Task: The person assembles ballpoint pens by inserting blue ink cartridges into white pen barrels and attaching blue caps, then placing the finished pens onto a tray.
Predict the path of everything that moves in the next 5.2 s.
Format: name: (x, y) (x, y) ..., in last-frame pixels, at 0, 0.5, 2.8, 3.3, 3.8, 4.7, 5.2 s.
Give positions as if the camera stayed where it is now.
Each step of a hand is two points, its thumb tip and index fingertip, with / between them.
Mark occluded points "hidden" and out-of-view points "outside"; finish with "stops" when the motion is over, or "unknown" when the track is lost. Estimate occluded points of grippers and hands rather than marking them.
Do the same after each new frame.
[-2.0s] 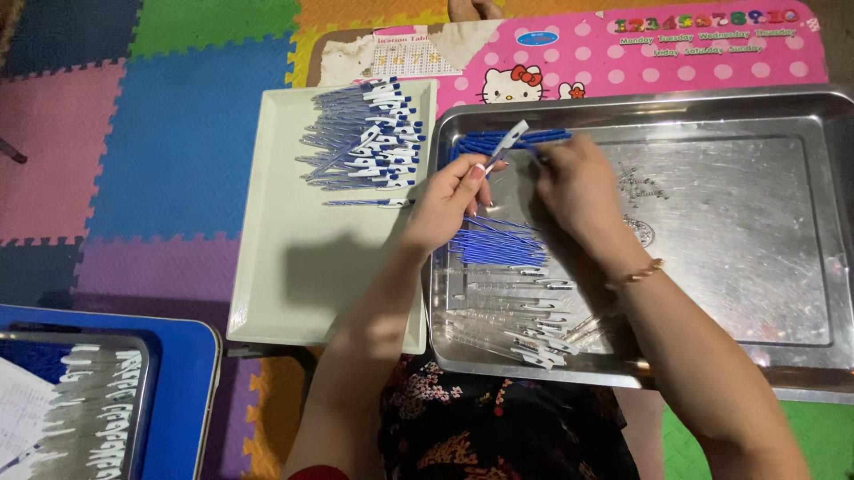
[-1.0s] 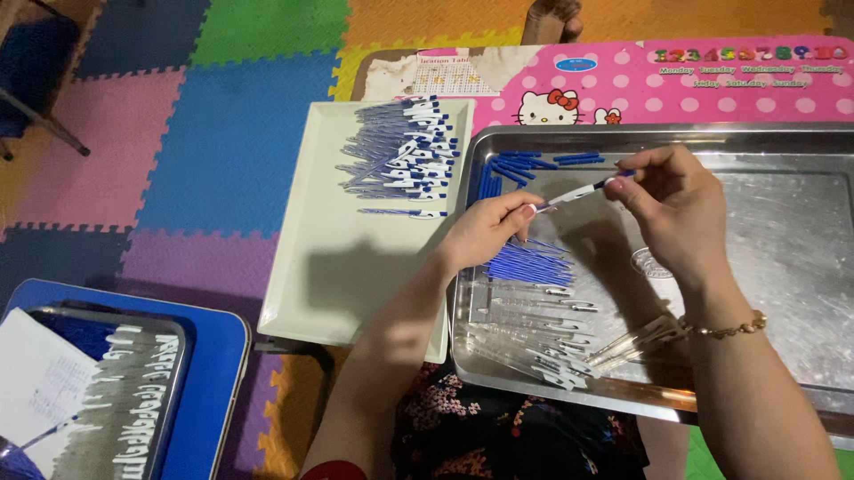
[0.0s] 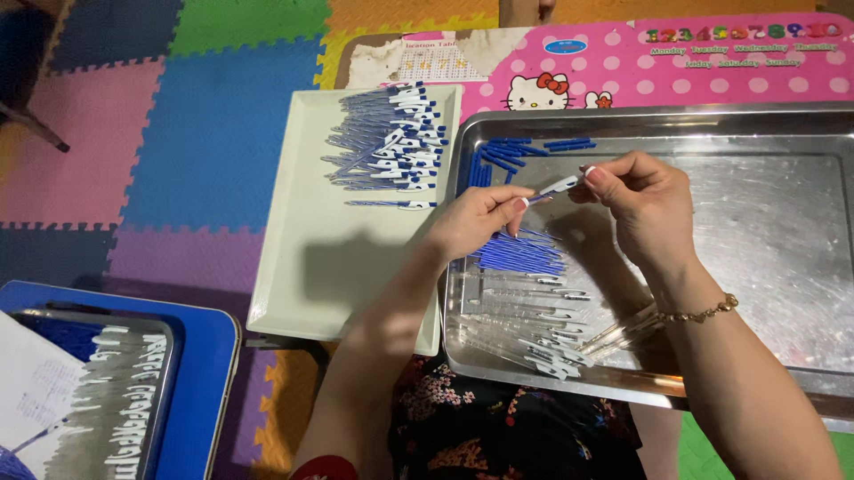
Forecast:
right hand: (581, 168)/(587, 168) (594, 162)/(597, 170) (640, 181)/(635, 186) unknown

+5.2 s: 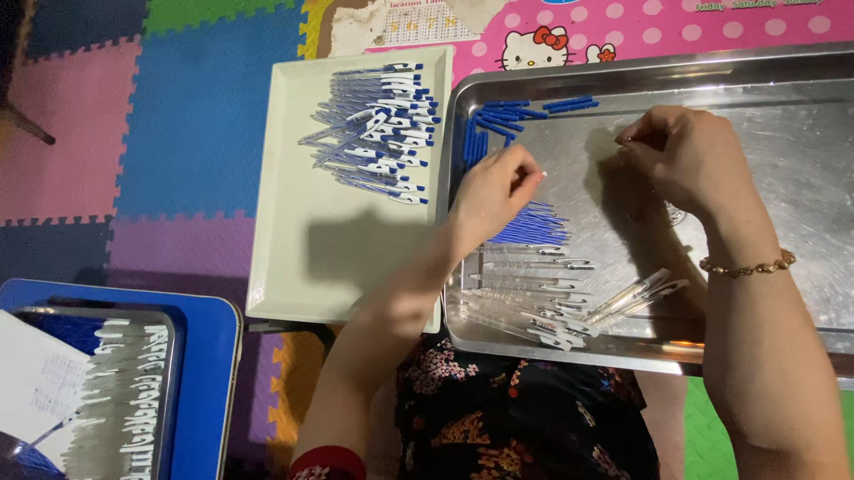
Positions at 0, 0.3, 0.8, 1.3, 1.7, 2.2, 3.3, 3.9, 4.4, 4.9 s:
clear pen barrel with white clip: hidden hidden hidden hidden hidden (526, 245) (522, 191) stops
thin blue ink cartridge: hidden hidden hidden hidden hidden hidden (608, 115) (590, 124) (575, 139) (648, 113)
left hand: (538, 177)/(533, 181) (536, 179)/(545, 154) (532, 173)/(542, 161) (534, 182)/(533, 173) (533, 212)/(533, 204) (527, 248)/(519, 239) (522, 204)/(536, 173) (533, 203)/(542, 170) stops
right hand: (629, 149)/(628, 144) (625, 149)/(620, 149) (613, 156)/(616, 144) (544, 176)/(545, 163) (561, 174)/(567, 167) (551, 198)/(554, 189) (585, 134)/(597, 140) (576, 137)/(590, 139) (562, 143)/(578, 142) (612, 126)/(632, 133)

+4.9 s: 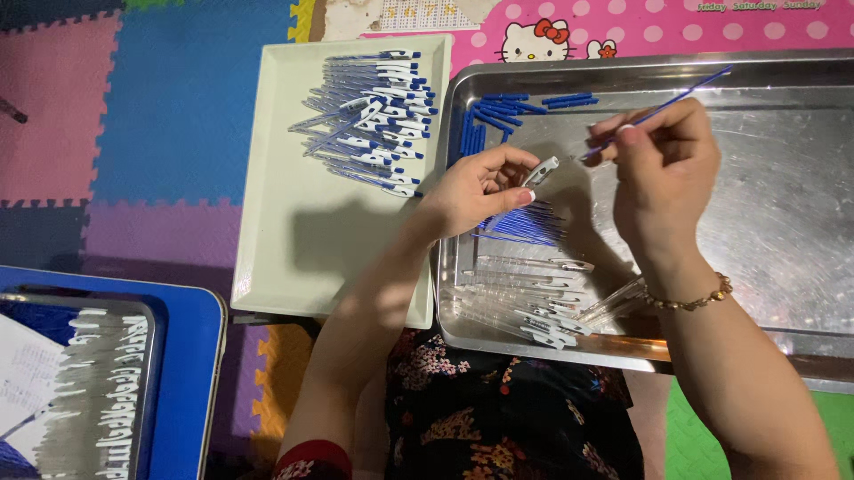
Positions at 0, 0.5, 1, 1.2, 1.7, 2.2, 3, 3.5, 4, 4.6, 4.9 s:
clear pen barrel with white clip: (524, 187) (521, 182) (522, 189) (522, 186) (514, 174) (522, 183) (518, 179) (515, 173) (487, 153) (477, 137) (495, 156)
thin blue ink cartridge: (654, 113) (622, 117) (608, 129) (630, 117) (571, 138) (565, 141) (535, 163) hidden hidden hidden hidden
left hand: (529, 198)/(538, 170) (527, 194)/(536, 165) (529, 197)/(539, 171) (528, 196)/(539, 168) (526, 181)/(527, 147) (529, 195)/(540, 167) (526, 193)/(534, 164) (520, 184)/(525, 149) (491, 154)/(489, 120) (481, 147)/(476, 114) (502, 162)/(501, 129)
right hand: (617, 125)/(636, 133) (592, 137)/(608, 146) (582, 146)/(600, 152) (601, 137)/(618, 138) (554, 161)/(565, 143) (565, 160)/(567, 158) (567, 227)/(578, 218) (563, 271)/(566, 249) (567, 248)/(570, 233) (525, 174)/(529, 174) (584, 151)/(593, 140)

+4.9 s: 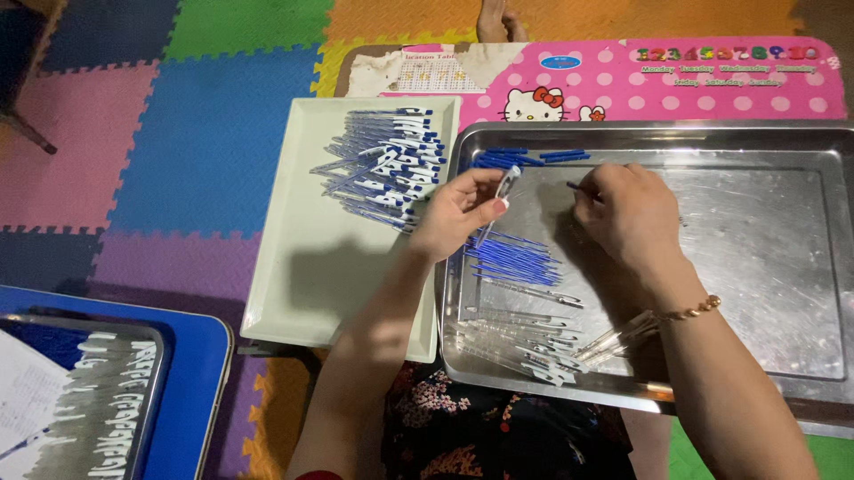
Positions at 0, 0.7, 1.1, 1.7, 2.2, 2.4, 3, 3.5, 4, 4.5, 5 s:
clear pen barrel with white clip: (499, 200) (517, 217) (521, 213) (523, 215) (521, 213) (523, 214) (529, 219) (539, 213) (542, 216) stops
left hand: (505, 205)/(505, 176) (523, 224)/(529, 199) (526, 223)/(533, 199) (529, 221)/(536, 198) (529, 222)/(535, 197) (529, 224)/(536, 199) (534, 229)/(542, 204) (526, 228)/(544, 198) (529, 237)/(543, 203) stops
right hand: (579, 199)/(587, 189) (566, 196)/(567, 189) (570, 199)/(588, 166) (592, 178)/(609, 160) (600, 173)/(616, 167) (593, 177)/(611, 173) (572, 185)/(593, 180) (587, 176)/(602, 172) (586, 179)/(592, 173) stops

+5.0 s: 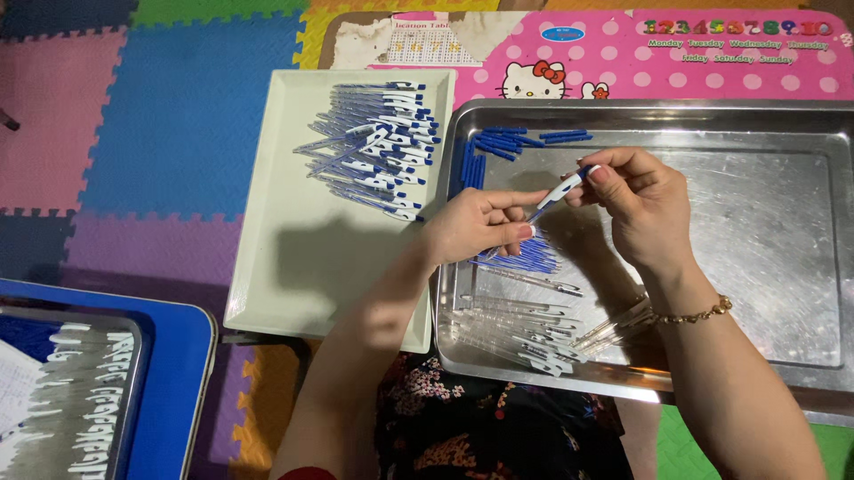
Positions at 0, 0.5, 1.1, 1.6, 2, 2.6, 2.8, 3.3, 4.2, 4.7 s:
clear pen barrel with white clip: (543, 205) (545, 207) (544, 211) (545, 209) (526, 199) (391, 212) (391, 212) hidden hidden hidden
blue pen cap: (584, 172) (587, 172) (583, 180) (583, 179) (569, 182) hidden hidden hidden hidden hidden
left hand: (528, 231)/(542, 194) (530, 233)/(545, 195) (529, 238)/(544, 199) (530, 235)/(545, 198) (511, 195)/(521, 186) (374, 132)/(362, 102) (398, 154)/(390, 116) (490, 151)/(491, 139) (502, 230)/(489, 223) (534, 237)/(523, 232)
right hand: (593, 166)/(588, 161) (593, 168)/(589, 163) (588, 174)/(591, 176) (586, 172)/(589, 176) (572, 174)/(575, 171) (585, 169)/(585, 159) (581, 173)/(583, 164) (600, 162)/(603, 154) (538, 250)/(541, 239) (586, 223)/(595, 210)

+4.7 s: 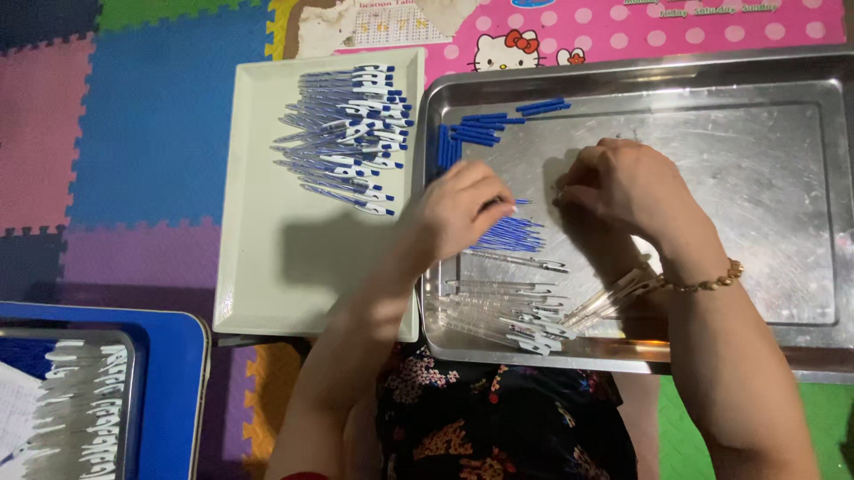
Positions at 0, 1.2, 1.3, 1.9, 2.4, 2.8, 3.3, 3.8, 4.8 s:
clear pen barrel with white clip: (520, 261) (506, 196) (501, 194) (468, 158) (480, 162) (502, 185) (502, 186) (479, 163) (495, 183)
thin blue ink cartridge: hidden hidden hidden (493, 201) (530, 151) (599, 118) (559, 131) hidden hidden
thin blue ink cartridge: hidden hidden hidden hidden (513, 153) (534, 172) stops
blue pen cap: hidden hidden hidden hidden hidden (540, 110) (540, 110) (536, 116) (565, 141)
left hand: (515, 213)/(504, 209) (509, 184)/(515, 178) (503, 179)/(511, 173) (469, 156)/(466, 138) (475, 162)/(486, 144) (497, 182)/(512, 166) (500, 186)/(517, 169) (476, 161)/(487, 144) (489, 180)/(505, 164)
right hand: (570, 194)/(580, 179) (538, 168)/(550, 150) (530, 171)/(539, 155) (502, 203)/(507, 190) (544, 169)/(547, 157) (573, 129)/(589, 123) (534, 153)/(620, 61) (548, 113)/(541, 107) (582, 135)/(605, 120)

